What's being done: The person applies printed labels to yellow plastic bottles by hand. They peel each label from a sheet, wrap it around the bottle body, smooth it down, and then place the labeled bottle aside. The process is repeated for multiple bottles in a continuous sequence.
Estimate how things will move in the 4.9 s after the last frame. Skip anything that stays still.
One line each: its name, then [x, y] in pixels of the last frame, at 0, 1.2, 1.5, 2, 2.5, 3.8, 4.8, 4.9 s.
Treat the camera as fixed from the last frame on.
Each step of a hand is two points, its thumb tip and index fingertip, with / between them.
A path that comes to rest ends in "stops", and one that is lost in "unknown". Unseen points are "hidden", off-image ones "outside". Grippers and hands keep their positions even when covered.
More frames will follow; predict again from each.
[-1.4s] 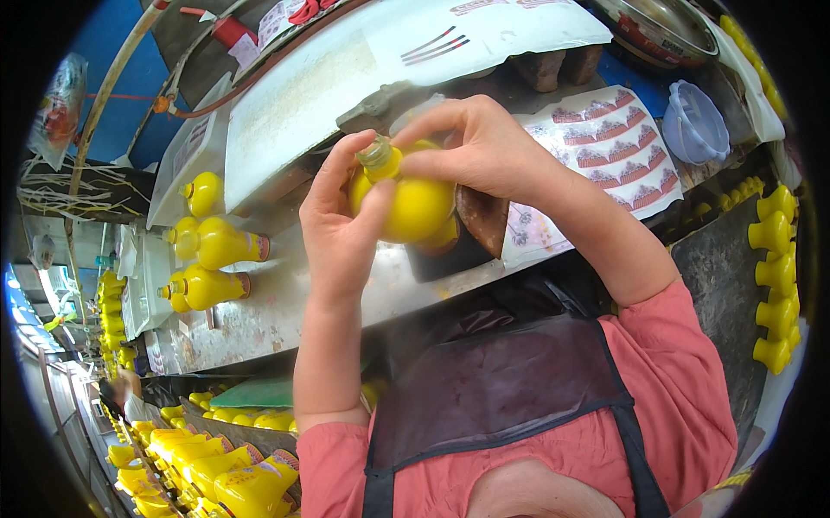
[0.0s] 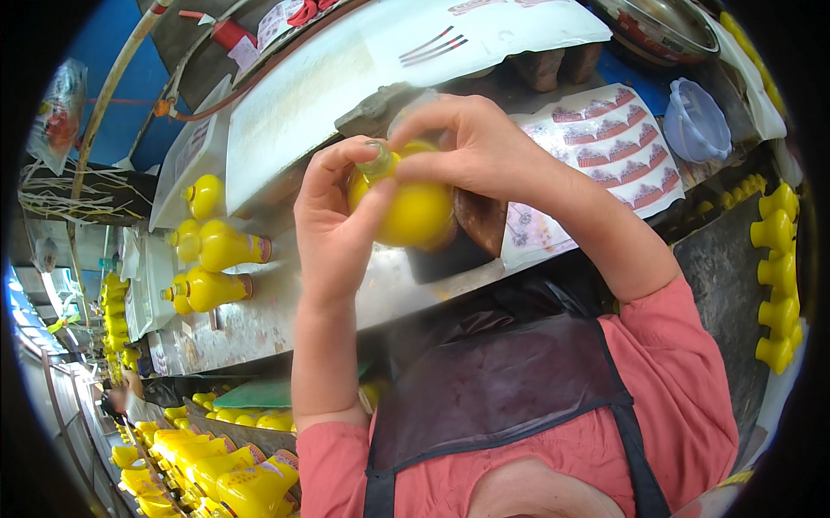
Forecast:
yellow bottle: [407, 205] [409, 187] [409, 201] [405, 202] [409, 186] [409, 197] [417, 201] [418, 203]
brown pointed scraper: [482, 220] [488, 227] [490, 229] [483, 218] hidden hidden [498, 172] [498, 171]
small gray smoothing pad: hidden [423, 189] [422, 189] [421, 189] [420, 189] [423, 156] hidden hidden
left hand: [387, 183]/[369, 153] [387, 168]/[370, 151] [372, 172]/[362, 144] [378, 180]/[365, 144] [385, 163]/[376, 150] [386, 172]/[366, 155] [417, 192]/[345, 124] [419, 193]/[345, 124]
right hand: [404, 167]/[398, 149] [433, 221]/[406, 210] [426, 158]/[413, 142] [401, 163]/[400, 147] [435, 218]/[395, 211] [439, 181]/[416, 162] [374, 136]/[362, 130] [370, 139]/[362, 132]

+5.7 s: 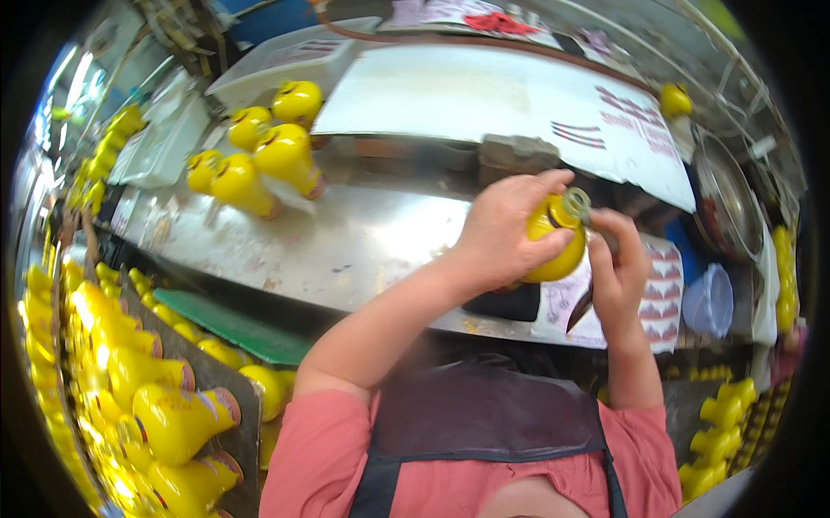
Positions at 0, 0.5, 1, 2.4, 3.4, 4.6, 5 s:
yellow bottle: [552, 241] [499, 232] [249, 203] hidden [218, 232] stops
yellow bottle: hidden hidden hidden hidden [719, 410] [525, 210] [517, 205]
brown pointed scraper: [581, 307] [601, 344] [609, 313] [698, 419] [708, 427] [735, 246] [736, 244]
small gray smoothing pad: [587, 218] [594, 274] [596, 265] hidden hidden hidden hidden
left hand: [567, 238]/[565, 173] [503, 200]/[488, 177] [232, 177]/[219, 183] [356, 53]/[312, 47] [420, 99]/[411, 75] [521, 237]/[484, 172] [515, 236]/[466, 179]
right hand: [589, 237]/[589, 216] [603, 277]/[603, 261] [636, 248]/[602, 253] [736, 391]/[734, 392] [733, 411]/[732, 418] [741, 203]/[738, 203] [735, 222]/[737, 225]

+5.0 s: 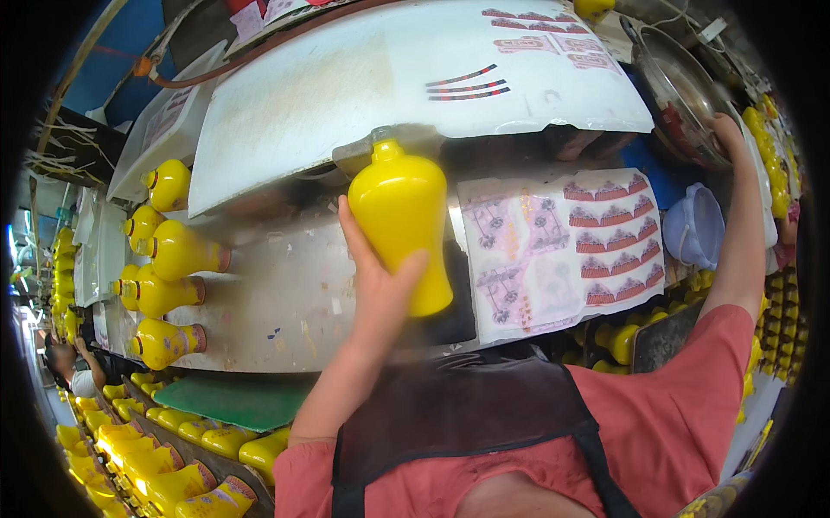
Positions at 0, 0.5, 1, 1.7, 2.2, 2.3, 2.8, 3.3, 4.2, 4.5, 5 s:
yellow bottle: [403, 223] [401, 224] [402, 223] [402, 222] [399, 220] [400, 220] [403, 223] [395, 239] stops
red patterned label strip: [626, 287] [626, 287] [626, 287] [619, 288] [614, 284] [614, 282] [621, 287] [552, 292] [441, 316] [439, 302] [427, 290]
brown pointed scraper: [715, 157] [718, 159] [680, 278] [629, 335] [627, 323] [631, 318] [638, 325] [566, 388] [507, 364] [506, 353] [509, 311]
small gray smoothing pad: hidden hidden [647, 243] hidden hidden hidden hidden hidden hidden [485, 290] [520, 238]
left hand: [417, 255]/[343, 203] [417, 245]/[359, 195] [424, 239]/[358, 189] [384, 236]/[340, 196] [385, 237]/[357, 196] [388, 243]/[343, 199] [411, 257]/[373, 196] [491, 346]/[499, 274] [366, 331]/[368, 322] [369, 314]/[371, 304] [371, 271]/[364, 239]
right hand: [704, 118]/[706, 120] [696, 100]/[701, 116] [644, 221]/[645, 235] [645, 285]/[643, 273] [647, 282]/[643, 296] [647, 276]/[640, 298] [648, 289]/[644, 301] [544, 314]/[542, 298] [497, 299]/[496, 296] [495, 281]/[497, 282] [499, 249]/[507, 224]

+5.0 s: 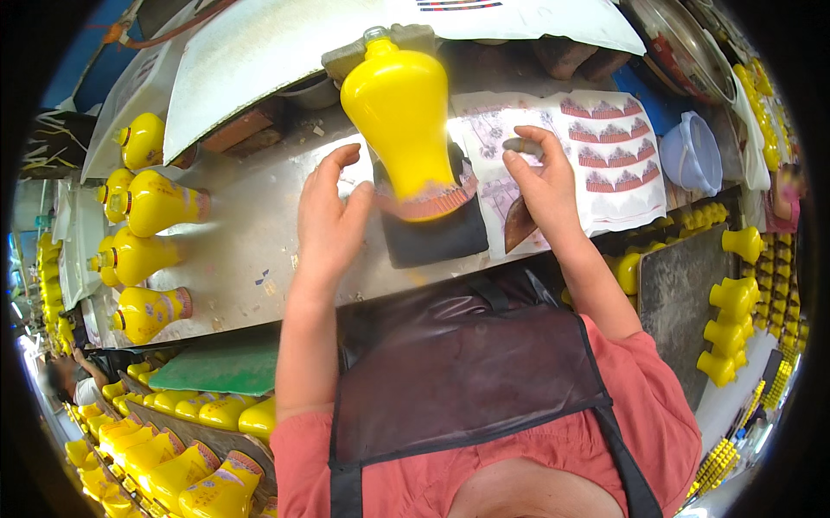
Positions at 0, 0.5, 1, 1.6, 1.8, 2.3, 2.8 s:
brown pointed scraper: [519, 224] [485, 247] [485, 242] [482, 241] [498, 229] [487, 251] [487, 250]
left hand: [367, 187]/[356, 156] [419, 192]/[371, 145] [417, 192]/[362, 144] [410, 189]/[363, 140] [389, 193]/[364, 147] [407, 187]/[367, 144] [406, 191]/[372, 143]
right hand: [502, 157]/[508, 134] [435, 192]/[448, 114] [438, 196]/[450, 119] [440, 196]/[450, 120] [466, 161]/[466, 120] [449, 193]/[447, 135] [449, 193]/[446, 135]

